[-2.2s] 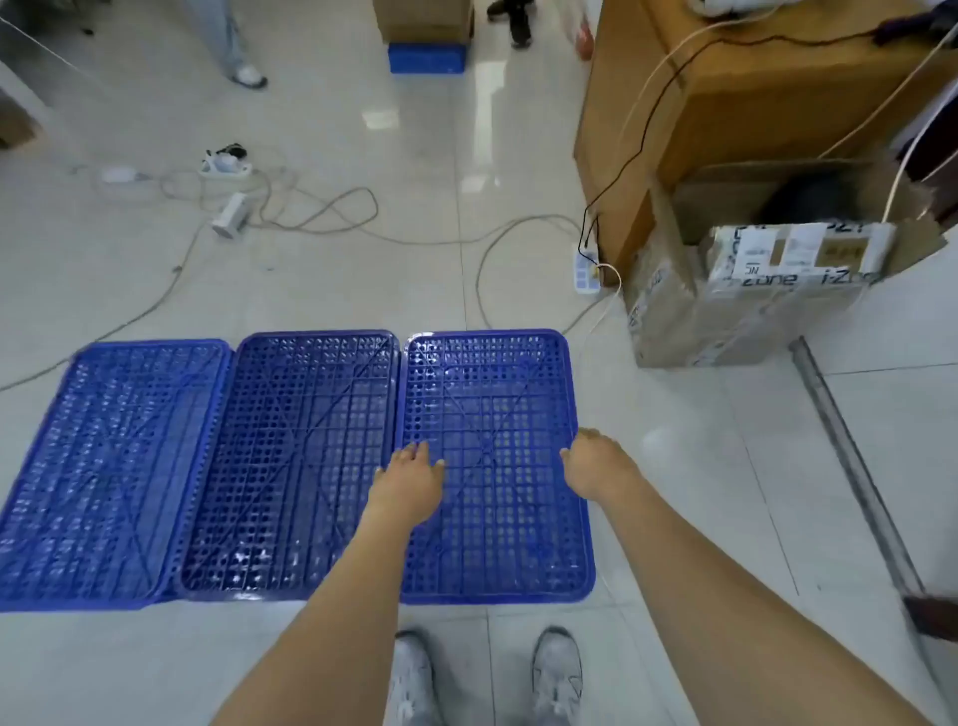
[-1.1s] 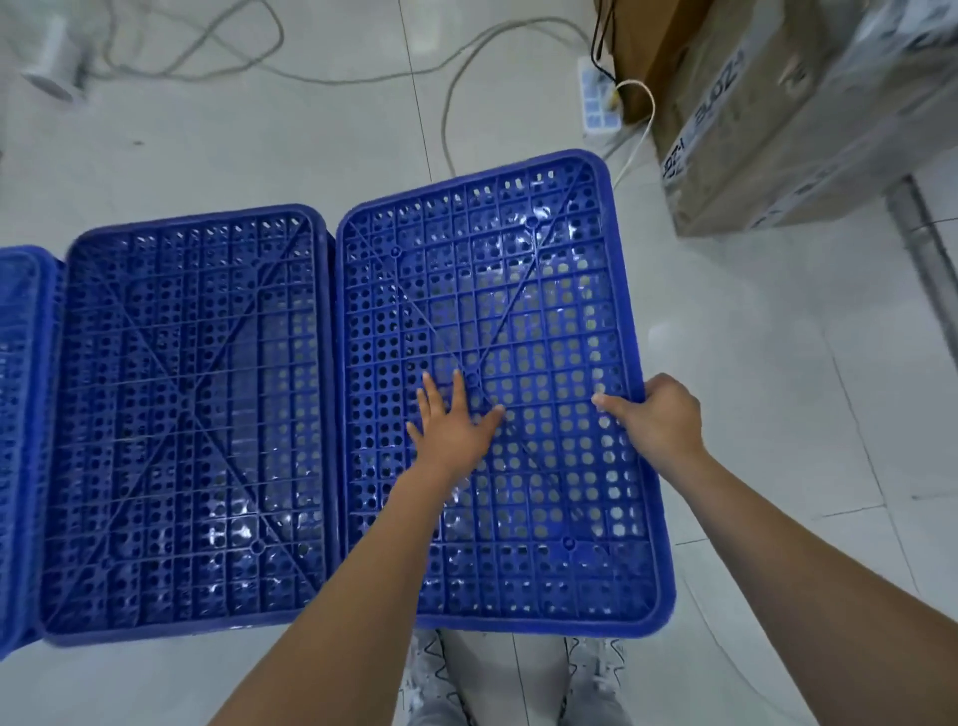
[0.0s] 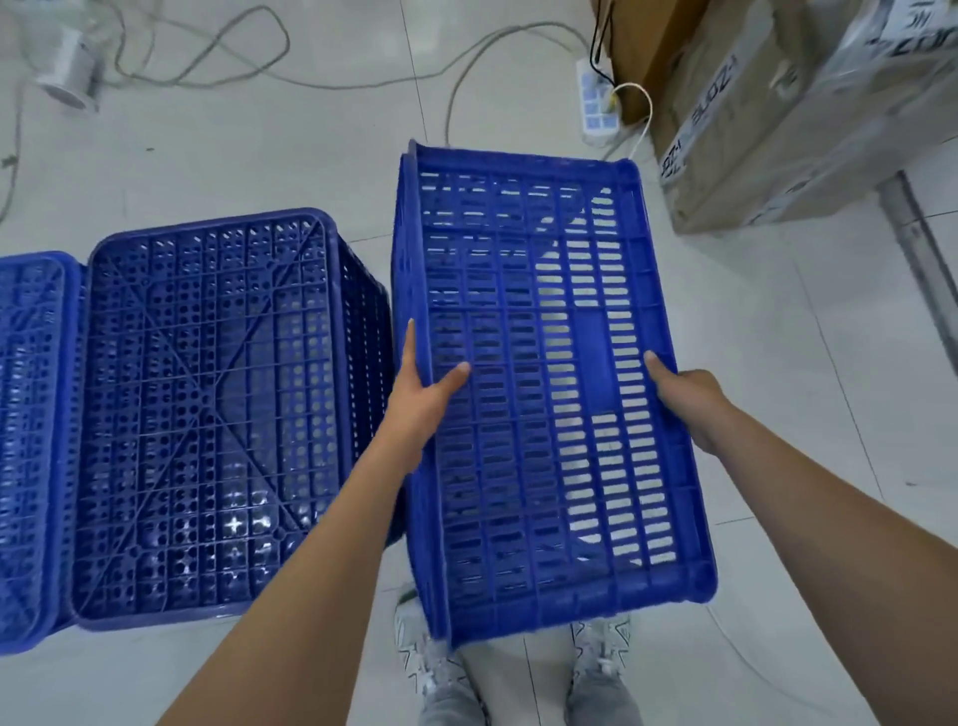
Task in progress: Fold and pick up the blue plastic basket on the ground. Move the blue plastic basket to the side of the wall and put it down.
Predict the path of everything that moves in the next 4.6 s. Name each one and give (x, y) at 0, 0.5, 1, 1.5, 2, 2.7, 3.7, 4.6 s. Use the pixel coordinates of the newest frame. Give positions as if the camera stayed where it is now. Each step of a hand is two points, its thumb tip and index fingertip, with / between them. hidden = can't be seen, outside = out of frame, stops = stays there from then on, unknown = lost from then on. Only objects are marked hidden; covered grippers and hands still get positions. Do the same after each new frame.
blue perforated plastic basket: (542, 389) (541, 394) (519, 392) (555, 411) (533, 418) (539, 406) hidden hidden
left hand: (466, 360)/(412, 320) (494, 399)/(470, 356) (472, 381)/(439, 350) (462, 375)/(462, 381) (411, 430)/(382, 399) (416, 407)/(400, 394) unknown
right hand: (643, 349)/(648, 389) (651, 357)/(634, 402) (615, 346)/(612, 397) (528, 382)/(519, 412) (645, 382)/(673, 381) (659, 392)/(661, 379) unknown

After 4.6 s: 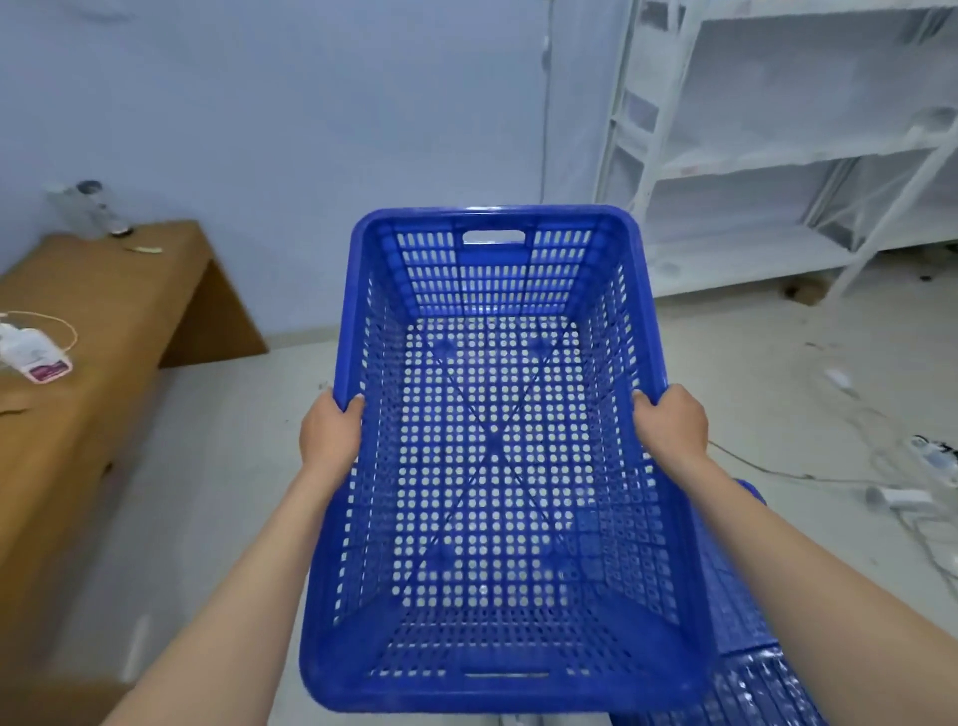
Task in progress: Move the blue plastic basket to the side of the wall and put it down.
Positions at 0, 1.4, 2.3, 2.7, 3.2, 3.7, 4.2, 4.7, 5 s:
blue perforated plastic basket: (500, 449) (431, 257) (409, 293) (422, 319) (420, 343) stops
left hand: (358, 393)/(355, 395) (363, 207)/(358, 215) (385, 294)/(384, 296) (408, 317)/(407, 322) (416, 336)/(416, 340) (418, 337)/(417, 341) (395, 327)/(396, 333) (360, 326)/(344, 319) (354, 325)/(345, 319)
right hand: (640, 390)/(654, 410) (476, 176)/(485, 184) (403, 213)/(410, 212) (408, 252)/(405, 246) (409, 279)/(405, 275) (409, 290)/(409, 281) (448, 295)/(450, 292) (463, 302)/(472, 299) (468, 304)/(474, 303)

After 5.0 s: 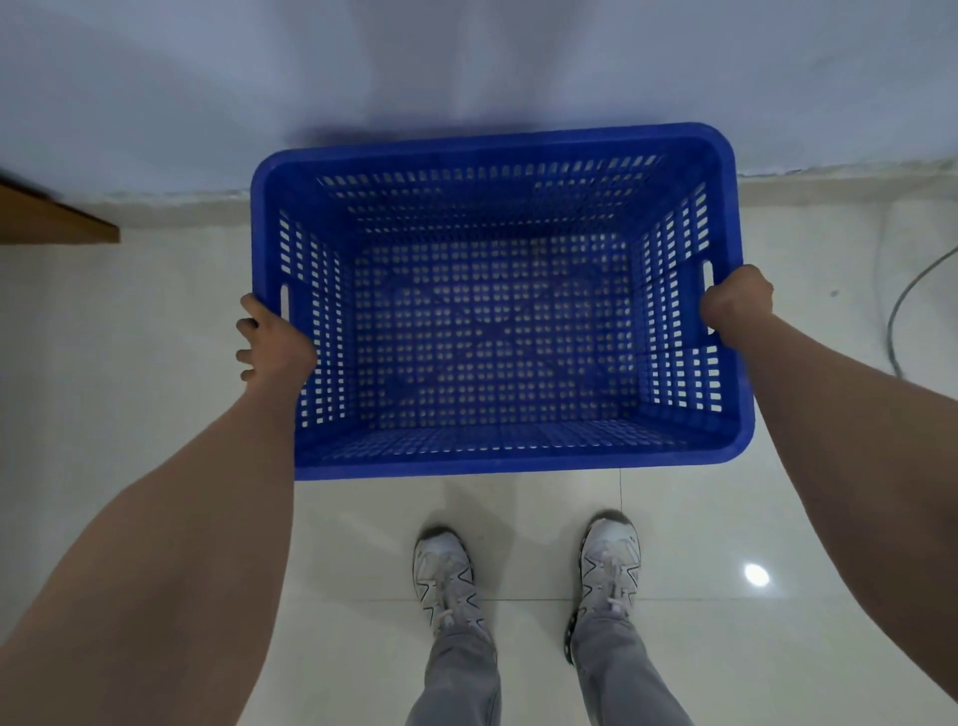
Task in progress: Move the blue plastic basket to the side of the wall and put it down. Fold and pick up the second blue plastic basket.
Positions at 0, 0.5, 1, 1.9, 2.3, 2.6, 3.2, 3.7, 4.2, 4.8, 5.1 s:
left hand: (285, 344)/(255, 304) (299, 340)/(259, 290) (328, 318)/(289, 286) unknown
right hand: (714, 303)/(734, 289) (712, 299)/(741, 284) (712, 291)/(757, 245) unknown

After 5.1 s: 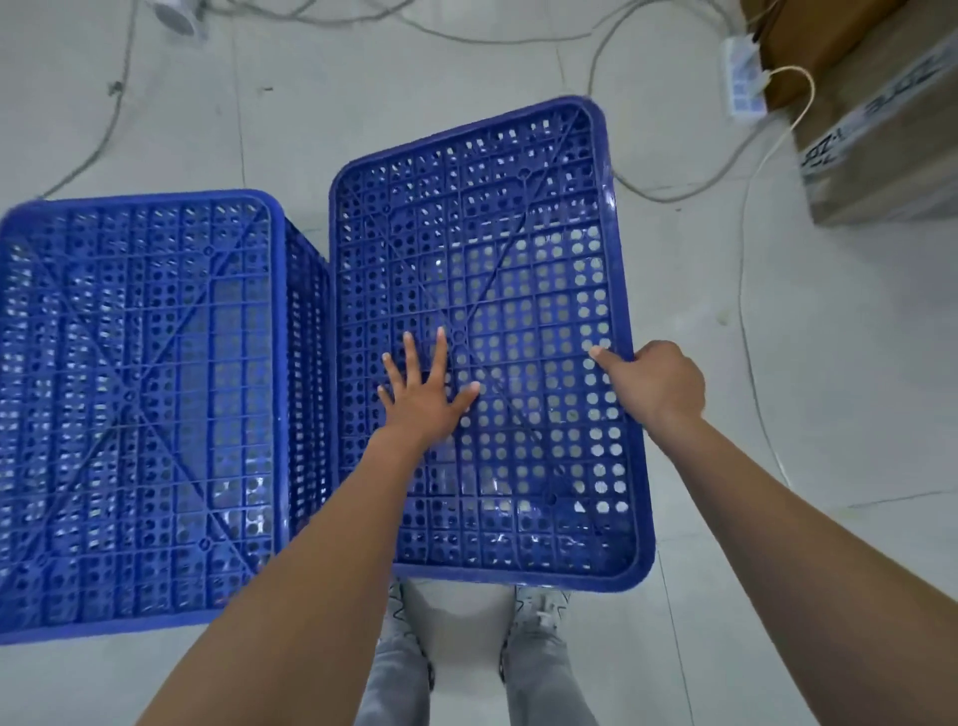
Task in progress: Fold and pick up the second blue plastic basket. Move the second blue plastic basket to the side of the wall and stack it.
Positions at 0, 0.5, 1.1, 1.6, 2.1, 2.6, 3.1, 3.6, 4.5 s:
dark blue perforated plastic basket: (482, 347) (533, 331) (504, 333) (522, 337) (480, 355) (470, 353) (474, 354) (479, 337) hidden
left hand: (482, 382)/(442, 330) (413, 325)/(443, 348) (434, 353)/(364, 321) (407, 362)/(406, 356) (381, 355)/(341, 355) (349, 383)/(317, 354) (348, 357)/(336, 337) (225, 302)/(211, 289) unknown
right hand: (596, 342)/(628, 379) (542, 305)/(548, 329) (597, 340)/(599, 370) (474, 341)/(494, 382) (430, 423)/(425, 415) (590, 351)/(606, 347) (591, 327)/(597, 321) (731, 262)/(725, 269) unknown

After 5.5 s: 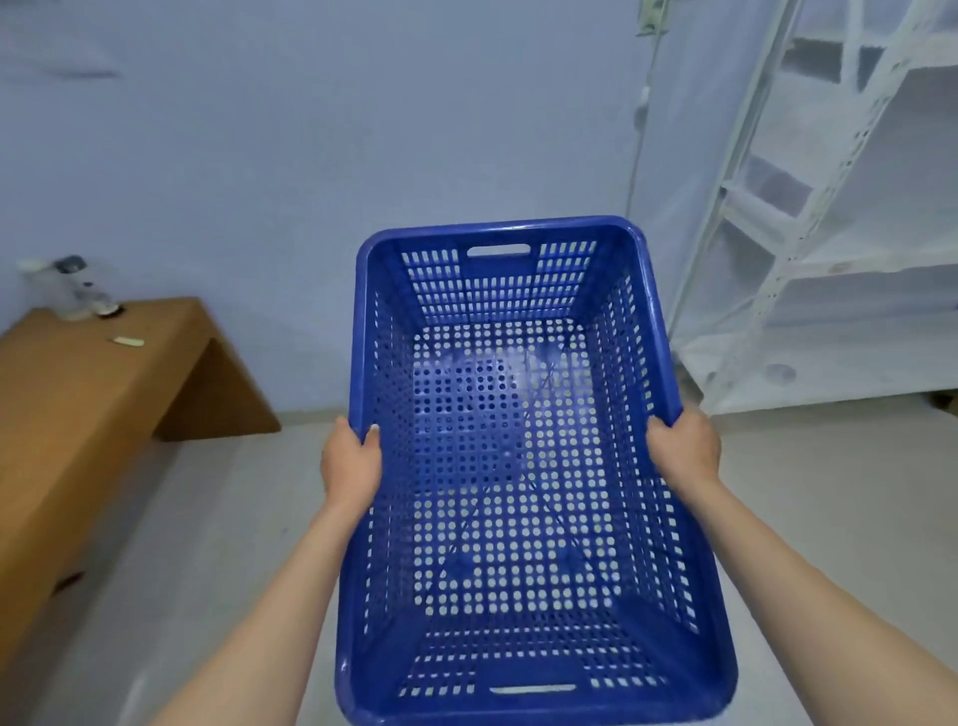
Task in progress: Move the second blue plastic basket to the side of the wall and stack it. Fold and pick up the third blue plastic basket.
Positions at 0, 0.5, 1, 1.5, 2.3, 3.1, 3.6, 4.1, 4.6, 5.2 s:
dark blue perforated plastic basket: (516, 467) (436, 363) (431, 349) (430, 358) (426, 349) (433, 355) (429, 359) (429, 359) (429, 359) hidden
left hand: (373, 425)/(367, 425) (342, 377)/(337, 382) (401, 406)/(399, 407) (426, 402)/(424, 409) (429, 380)/(435, 387) (345, 368)/(336, 363) (369, 330)/(360, 331) (405, 246)/(398, 241) (591, 302)/(595, 287) outside
right hand: (654, 421)/(658, 417) (501, 292)/(506, 291) (437, 281)/(435, 278) (437, 303)/(426, 298) (463, 329)/(464, 317) (515, 344)/(522, 345) (494, 319)/(501, 315) (482, 240)/(496, 234) (690, 339)/(744, 337) outside

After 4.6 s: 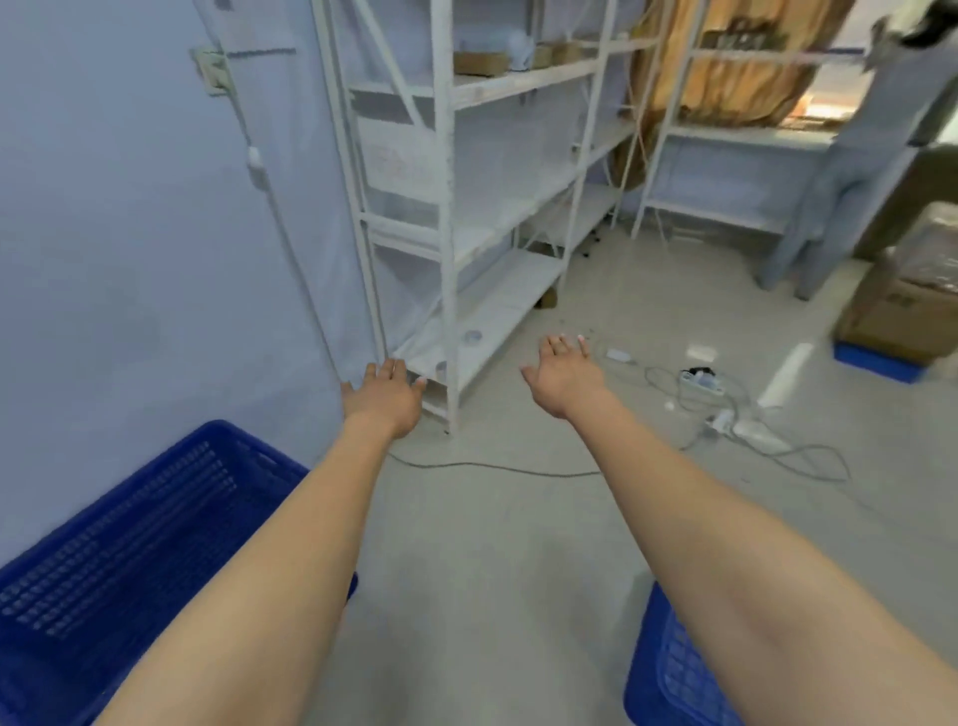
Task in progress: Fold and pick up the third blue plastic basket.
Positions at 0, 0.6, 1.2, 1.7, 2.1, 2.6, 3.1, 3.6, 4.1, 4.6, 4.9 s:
bright blue perforated plastic basket: (677, 671) (677, 671) (677, 671) (687, 665) (682, 654) (763, 678) (720, 649) (719, 654) (778, 705) (731, 703) (718, 704)
left hand: (419, 378)/(398, 361) (847, 530)/(804, 500) (791, 542)/(761, 528) (719, 611)/(684, 576) (739, 636)/(688, 584) (769, 616)/(744, 602) (769, 595)/(736, 566) (753, 607)/(720, 566) (755, 584)/(755, 594) (730, 604)/(714, 593) (717, 607)/(714, 600)
right hand: (525, 361)/(545, 337) outside (948, 615)/outside (835, 657)/(863, 674) (837, 665)/(846, 691) (855, 617)/(864, 635) (835, 629)/(867, 635) (851, 638)/(862, 664) (768, 627)/(770, 634) (878, 682)/(901, 684) (881, 701)/(888, 714)

